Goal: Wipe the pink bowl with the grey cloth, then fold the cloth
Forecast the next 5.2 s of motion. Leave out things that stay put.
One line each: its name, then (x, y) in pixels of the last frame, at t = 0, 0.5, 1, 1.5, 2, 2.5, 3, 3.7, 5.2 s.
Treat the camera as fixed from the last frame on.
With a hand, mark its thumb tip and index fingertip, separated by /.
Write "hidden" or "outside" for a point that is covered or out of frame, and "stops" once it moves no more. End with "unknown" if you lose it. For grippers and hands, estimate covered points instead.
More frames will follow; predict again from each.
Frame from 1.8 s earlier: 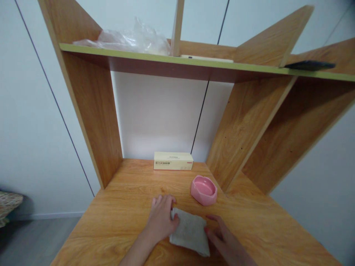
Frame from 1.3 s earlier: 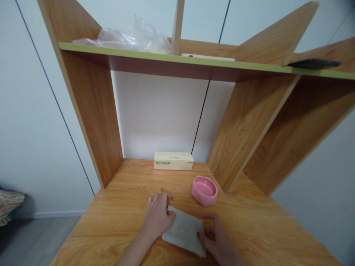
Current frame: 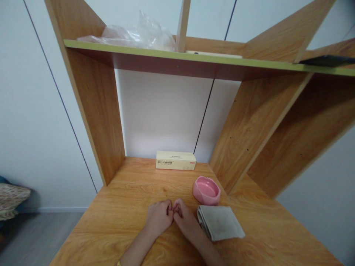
right hand: (176, 216)/(173, 212) (176, 215)/(172, 211) (177, 216)/(171, 210) (177, 216)/(172, 211) (176, 216)/(171, 211) (177, 216)/(172, 212) (176, 217)/(171, 212) (176, 216)/(171, 212) (217, 188)/(219, 187)

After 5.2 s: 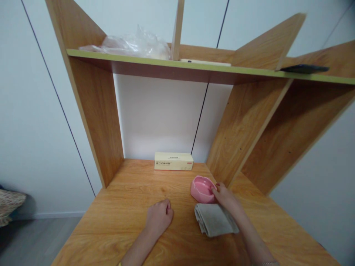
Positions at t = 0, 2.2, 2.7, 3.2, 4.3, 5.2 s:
grey cloth: (216, 219) (219, 220) (146, 209) (137, 212) stops
pink bowl: (204, 190) (143, 184) stops
left hand: (168, 210)/(170, 213) (200, 263)/outside unknown
right hand: (214, 186)/(216, 186) (199, 211)/(190, 201) (126, 216)/(126, 194) (169, 190)/(168, 189) (189, 201)/(183, 190) (186, 202)/(182, 191)

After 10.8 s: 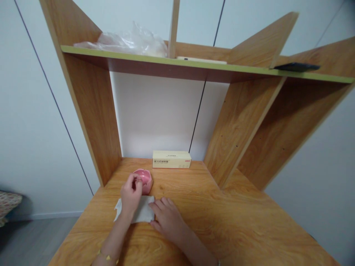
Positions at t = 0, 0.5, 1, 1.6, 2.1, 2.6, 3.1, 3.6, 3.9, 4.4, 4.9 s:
grey cloth: (138, 210) (193, 192) (191, 190) (197, 185) (175, 186) (178, 193) (181, 194) (185, 191) (183, 194) (184, 186) (181, 195)
pink bowl: (143, 182) (140, 183) (152, 186) (165, 189) (165, 193) (169, 192) (172, 194) (174, 196) (173, 195) (177, 198) (173, 188)
left hand: (139, 182)/(141, 183) (131, 178)/(129, 175) unknown
right hand: (150, 224)/(149, 209) (208, 198)/(201, 190) (200, 190)/(197, 191) (203, 183)/(201, 182) (179, 190)/(174, 188) (175, 192)/(184, 180) (181, 192)/(187, 179) (184, 188)/(192, 175) (180, 193)/(187, 179) (185, 191)/(188, 175) (183, 188)/(188, 177)

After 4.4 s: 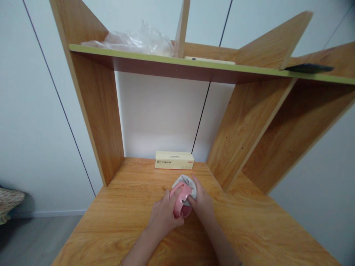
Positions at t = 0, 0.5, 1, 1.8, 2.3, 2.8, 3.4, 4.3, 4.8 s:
grey cloth: (187, 188) (185, 197) (189, 192) (186, 196) (187, 196) (188, 190) (186, 200) (191, 190) (187, 201)
pink bowl: (181, 200) (176, 190) (177, 195) (177, 191) (175, 194) (178, 199) (178, 190) (180, 198) (179, 191)
left hand: (179, 216)/(181, 188) (178, 204)/(164, 181) (179, 210)/(171, 183) (177, 204)/(166, 180) (175, 207)/(169, 182) (180, 211)/(174, 185) (179, 206)/(165, 181) (179, 212)/(173, 184) (180, 207)/(167, 183)

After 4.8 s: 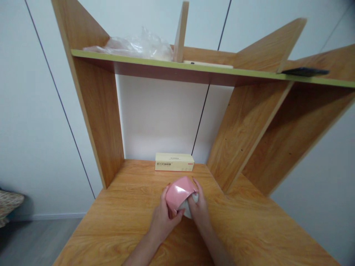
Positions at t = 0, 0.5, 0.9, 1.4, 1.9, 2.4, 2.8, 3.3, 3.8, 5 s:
grey cloth: (187, 204) (190, 197) (189, 194) (186, 204) (188, 199) (187, 198) (189, 194) (188, 199) (190, 198) (187, 201)
pink bowl: (179, 194) (177, 198) (179, 202) (177, 192) (175, 198) (175, 200) (178, 202) (177, 194) (179, 198) (176, 197)
left hand: (180, 210)/(167, 185) (178, 210)/(170, 185) (177, 216)/(174, 188) (178, 208)/(166, 184) (178, 210)/(169, 189) (175, 209)/(169, 190) (178, 213)/(172, 189) (180, 209)/(165, 184) (178, 213)/(171, 187) (178, 208)/(165, 184)
right hand: (190, 192)/(194, 179) (187, 193)/(194, 179) (188, 195)/(190, 181) (188, 191)/(190, 181) (189, 193)/(194, 178) (185, 201)/(189, 180) (189, 196)/(190, 180) (190, 193)/(194, 179) stops

